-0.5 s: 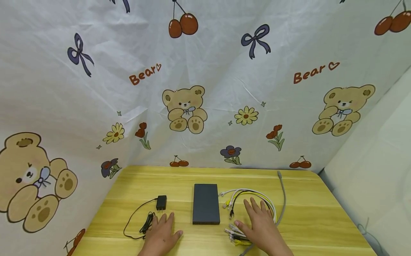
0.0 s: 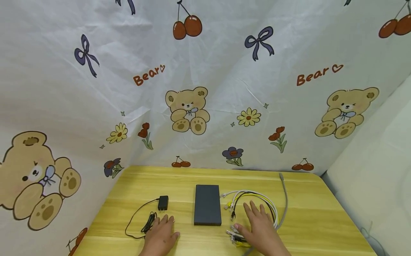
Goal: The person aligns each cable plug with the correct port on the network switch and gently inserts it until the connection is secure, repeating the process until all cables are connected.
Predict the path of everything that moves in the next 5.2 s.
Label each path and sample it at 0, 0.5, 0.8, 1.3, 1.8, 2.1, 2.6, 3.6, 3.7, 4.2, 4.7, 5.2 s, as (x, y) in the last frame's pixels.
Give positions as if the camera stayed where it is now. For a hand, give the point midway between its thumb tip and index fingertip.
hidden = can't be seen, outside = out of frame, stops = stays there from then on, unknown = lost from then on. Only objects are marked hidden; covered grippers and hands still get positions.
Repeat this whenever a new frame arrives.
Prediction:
left hand: (179, 229) (176, 232) (173, 232) (171, 234) (172, 236) (172, 237) stops

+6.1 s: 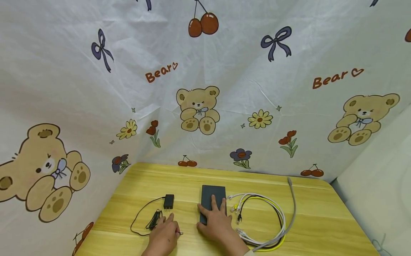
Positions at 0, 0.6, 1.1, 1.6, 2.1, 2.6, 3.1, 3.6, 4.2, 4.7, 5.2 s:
left hand: (181, 238) (181, 230) (184, 222) (186, 225) (188, 224) (193, 225) (196, 223) (197, 223) (199, 223) stops

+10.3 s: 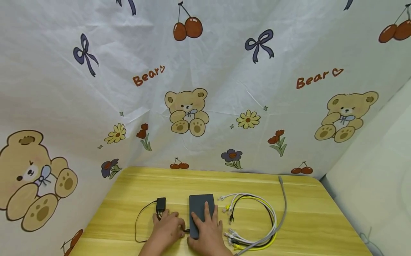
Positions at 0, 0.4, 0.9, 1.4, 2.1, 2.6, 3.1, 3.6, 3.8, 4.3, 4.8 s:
gray ethernet cable: (283, 218) (283, 218) (283, 218) (283, 218) (283, 218) (283, 218) (284, 219) (282, 219) (282, 218) (283, 219) (284, 227)
left hand: (188, 233) (201, 217) (213, 222) (217, 229) (217, 234) (216, 233) (222, 233) (232, 252) (230, 251) (230, 246) (228, 243)
right hand: (190, 226) (198, 224) (221, 228) (234, 236) (237, 255) outside outside (233, 248) (232, 246) (231, 243) (229, 239)

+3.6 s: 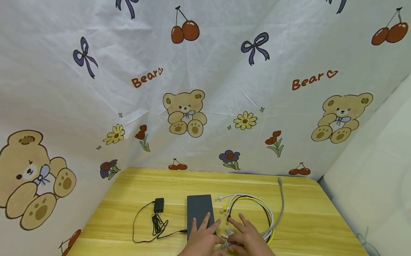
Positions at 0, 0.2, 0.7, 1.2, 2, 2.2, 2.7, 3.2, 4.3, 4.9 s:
dark gray network switch: (200, 217) (200, 217) (200, 217) (200, 217) (200, 217) (200, 217) (201, 217) (199, 219) (196, 228) (197, 230)
gray ethernet cable: (279, 219) (279, 219) (280, 220) (281, 227) (287, 230) (287, 230) (289, 231) (290, 231) (288, 233) (287, 233)
left hand: (229, 252) (227, 251) (227, 246) (225, 243) (223, 237) (223, 233) (219, 221) (216, 225) (212, 233) (213, 237)
right hand: (230, 248) (229, 245) (228, 242) (226, 239) (222, 232) (223, 231) (226, 226) (227, 224) (223, 222) (221, 223)

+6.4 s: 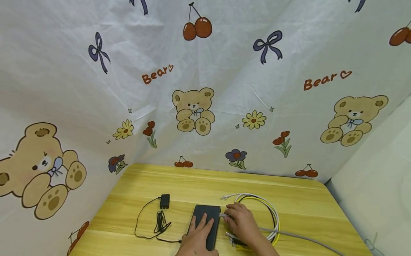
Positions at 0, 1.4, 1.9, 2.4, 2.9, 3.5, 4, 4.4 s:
right hand: (227, 218) (227, 216) (226, 217) (227, 216) (231, 223) (233, 237) (232, 243) (232, 245)

